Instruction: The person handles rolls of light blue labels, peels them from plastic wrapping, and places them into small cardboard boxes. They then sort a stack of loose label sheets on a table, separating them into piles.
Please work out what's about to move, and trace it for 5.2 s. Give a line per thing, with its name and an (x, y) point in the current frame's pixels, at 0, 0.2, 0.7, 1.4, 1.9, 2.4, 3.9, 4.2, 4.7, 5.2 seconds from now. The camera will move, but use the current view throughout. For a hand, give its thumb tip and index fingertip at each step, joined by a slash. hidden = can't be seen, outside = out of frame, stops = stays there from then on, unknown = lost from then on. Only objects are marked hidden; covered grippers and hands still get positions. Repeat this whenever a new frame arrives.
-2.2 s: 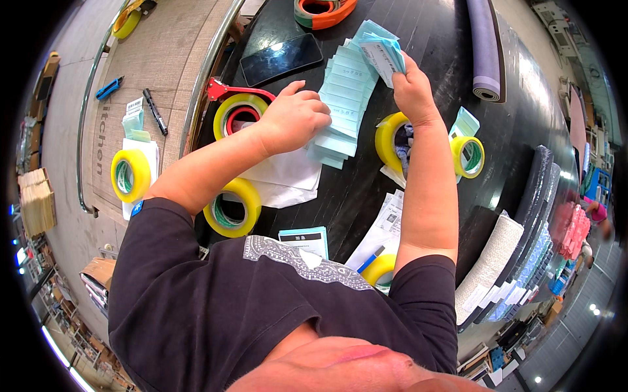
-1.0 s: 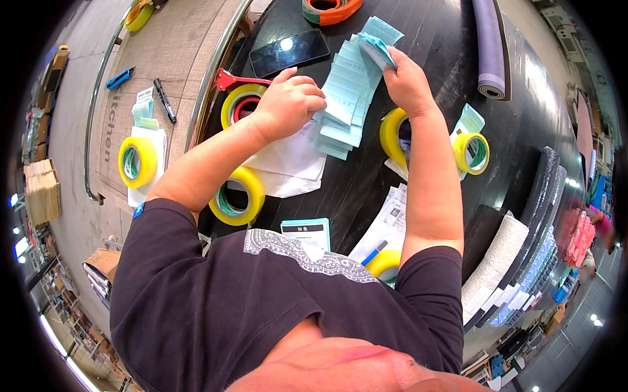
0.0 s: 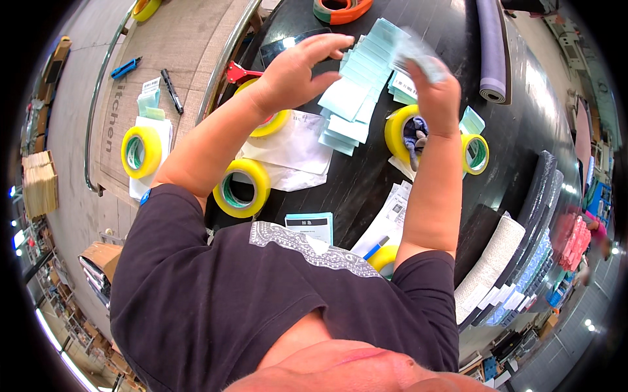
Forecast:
light blue barcode label strip: (417, 55) (453, 85) (454, 88) (454, 75) hidden hidden hidden hidden hidden hidden
light blue barcode label strip: hidden (365, 71) (356, 39) (333, 29) (438, 121) (436, 145) hidden hidden hidden hidden
light blue barcode label strip: hidden hidden hidden hidden (361, 64) (357, 67) (358, 188) (359, 196) hidden hidden
light blue barcode label strip: hidden hidden hidden hidden hidden hidden (352, 63) (325, 20) (381, 167) (371, 185)
left hand: (332, 79)/(352, 53) (316, 104)/(347, 88) (333, 36)/(338, 22) (313, 16)/outside (364, 72)/(374, 37) (353, 59)/(361, 35) (305, 84)/(315, 75) (287, 33)/(290, 21) (336, 206)/(356, 193) (341, 66)/(348, 58)
right hand: (409, 69)/(414, 54) (454, 80)/(458, 70) (462, 93)/(461, 80) (461, 79)/(458, 64) (454, 117)/(449, 100) (443, 153)/(453, 130) (362, 185)/(377, 161) (373, 190)/(372, 171) (375, 184)/(380, 166) (374, 198)/(378, 175)

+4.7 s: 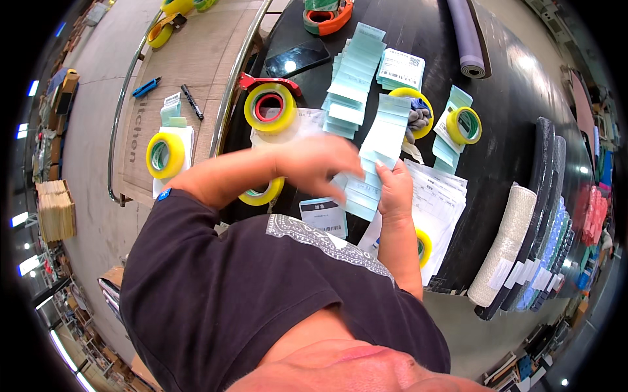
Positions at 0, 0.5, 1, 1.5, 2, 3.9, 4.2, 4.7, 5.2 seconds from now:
light blue barcode label strip: (381, 147) (374, 164) (370, 159) hidden hidden hidden hidden hidden hidden
light blue barcode label strip: (357, 61) (355, 60) (343, 72) (370, 124) (374, 182) hidden hidden hidden hidden
light blue barcode label strip: hidden hidden hidden (351, 62) (351, 62) (364, 178) (366, 182) (362, 177) hidden
light blue barcode label strip: hidden hidden hidden hidden hidden (348, 52) (340, 38) (352, 68) (370, 179)
left hand: (343, 180)/(358, 164) (332, 67)/(338, 61) (328, 75)/(326, 71) (342, 149)/(352, 147) (319, 91)/(335, 75) (352, 99)/(351, 67) (324, 47)/(324, 45) (315, 92)/(327, 79) (332, 212)/(359, 189)
right hand: (377, 162)/(380, 148) (378, 175)/(379, 155) (375, 168)/(373, 152) (387, 158)/(374, 149) (377, 189)/(387, 159) (371, 187)/(366, 168) (373, 188)/(368, 168) (383, 164)/(365, 158) (381, 165)/(378, 152)

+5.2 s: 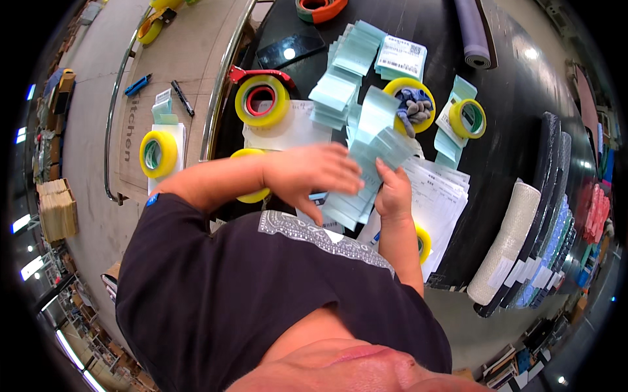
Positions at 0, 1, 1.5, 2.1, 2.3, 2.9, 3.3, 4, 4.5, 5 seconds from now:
light blue barcode label strip: hidden (350, 53) (337, 55) (367, 168) (375, 171) (374, 181) (369, 178) hidden hidden hidden
light blue barcode label strip: hidden hidden hidden (337, 65) (337, 65) (337, 53) (331, 18) (350, 199) (363, 188) (355, 207)
left hand: (326, 212)/(355, 188) (334, 61)/(340, 46) (321, 59)/(323, 50) (336, 141)/(364, 135) (337, 65)/(343, 38) (308, 14)/(314, 11) outside (325, 249)/(335, 247) (360, 113)/(373, 109) (319, 240)/(328, 241)
right hand: (379, 160)/(376, 145) (370, 175)/(397, 145) (372, 172)/(388, 147) (376, 171)/(384, 146) (379, 175)/(404, 144) (381, 180)/(384, 171) (376, 178)/(377, 168) (365, 193)/(366, 178) (371, 196)/(364, 185) (357, 190)/(357, 180)

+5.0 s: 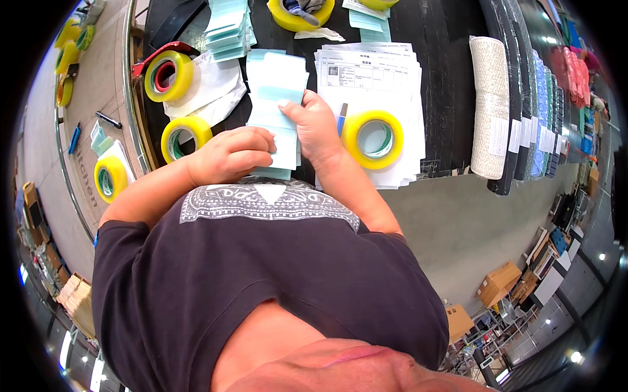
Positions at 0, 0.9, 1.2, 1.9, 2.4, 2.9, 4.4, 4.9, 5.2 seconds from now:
light blue barcode label strip: (277, 110) (273, 82) (304, 75) (285, 78) hidden hidden hidden hidden hidden
light blue barcode label strip: hidden hidden outside outside (284, 67) (292, 86) hidden hidden hidden
light blue barcode label strip: hidden hidden hidden hidden hidden (231, 2) (289, 90) (298, 107) (297, 105)
left hand: (262, 166)/(267, 160) (257, 76)/(258, 57) (210, 31)/(219, 5) outside (256, 112)/(270, 93) (221, 31)/(224, 23) (242, 95)/(249, 69) (224, 17)/outside (214, 3)/outside
right hand: (282, 99)/(280, 92) (289, 104)/(282, 75) (321, 91)/(314, 64) (306, 91)/(297, 68) (299, 71)/(291, 64) (296, 88)/(319, 48) (285, 83)/(281, 72) (294, 97)/(293, 82) (293, 96)/(292, 80)

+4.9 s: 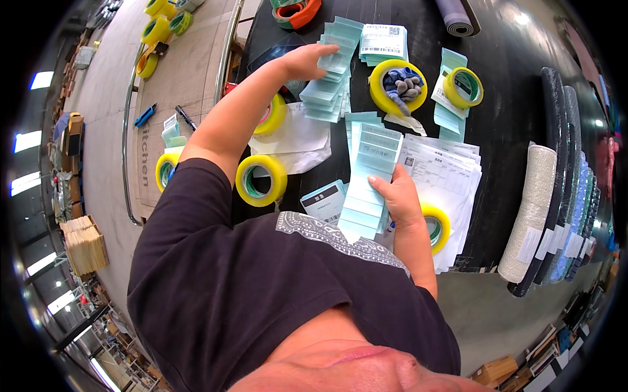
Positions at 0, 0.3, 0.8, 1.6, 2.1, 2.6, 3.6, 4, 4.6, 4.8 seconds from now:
light blue barcode label strip: (336, 54) (335, 46) (362, 110) (373, 163) (370, 166) hidden hidden hidden hidden hidden
light blue barcode label strip: hidden hidden hidden (336, 51) (304, 37) (356, 114) (374, 154) (376, 155) hidden hidden
light blue barcode label strip: hidden hidden hidden hidden hidden hidden (332, 57) (323, 43) (374, 152) (376, 156)
left hand: (325, 70)/(336, 46) (318, 52)/(321, 42) (332, 125)/(343, 119) (328, 83)/(333, 59) (299, 42)/(298, 38) (328, 144)/(335, 140) (310, 88)/(321, 74) (297, 67)/(299, 60) (347, 205)/(361, 192) (332, 118)/(341, 94)
right hand: (372, 178)/(373, 161) (371, 177)/(373, 159) (377, 160)/(375, 146) (370, 173)/(397, 136) (369, 170)/(392, 133) (379, 155)/(390, 135) (374, 170)/(397, 137) (374, 170)/(395, 140) (381, 157)/(396, 130) (376, 166)/(404, 132)

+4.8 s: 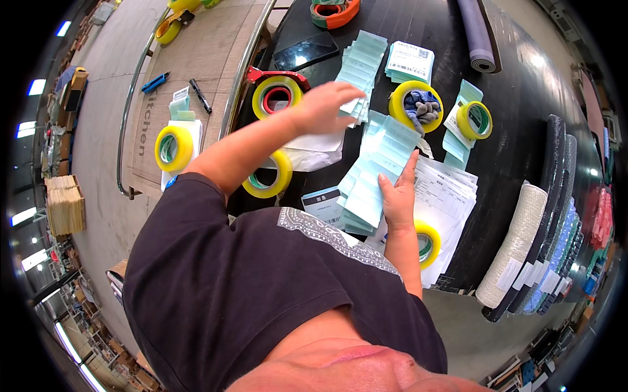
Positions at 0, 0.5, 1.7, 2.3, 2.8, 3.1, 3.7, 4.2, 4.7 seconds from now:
light blue barcode label strip: (361, 64) (349, 41) (377, 172) hidden hidden hidden hidden hidden hidden
light blue barcode label strip: hidden hidden (361, 64) (375, 163) (374, 162) (374, 162) hidden hidden hidden
light blue barcode label strip: hidden hidden hidden (356, 79) (356, 79) (351, 72) (373, 142) (364, 149) (361, 145)
left hand: (348, 124)/(361, 103) (330, 58)/(335, 49) (342, 87)/(349, 83) (332, 124)/(348, 102) (327, 112)/(334, 104) (333, 103)/(339, 97) (357, 152)/(369, 115) (355, 149)/(371, 130) (354, 110)/(352, 72)
right hand: (380, 178)/(412, 150) (380, 179)/(380, 165) (376, 188)/(372, 172) (375, 181)/(403, 153) (375, 184)/(378, 166) (379, 180)/(378, 166) (373, 181)/(375, 173) (372, 186)/(373, 178) (364, 185)/(369, 173)

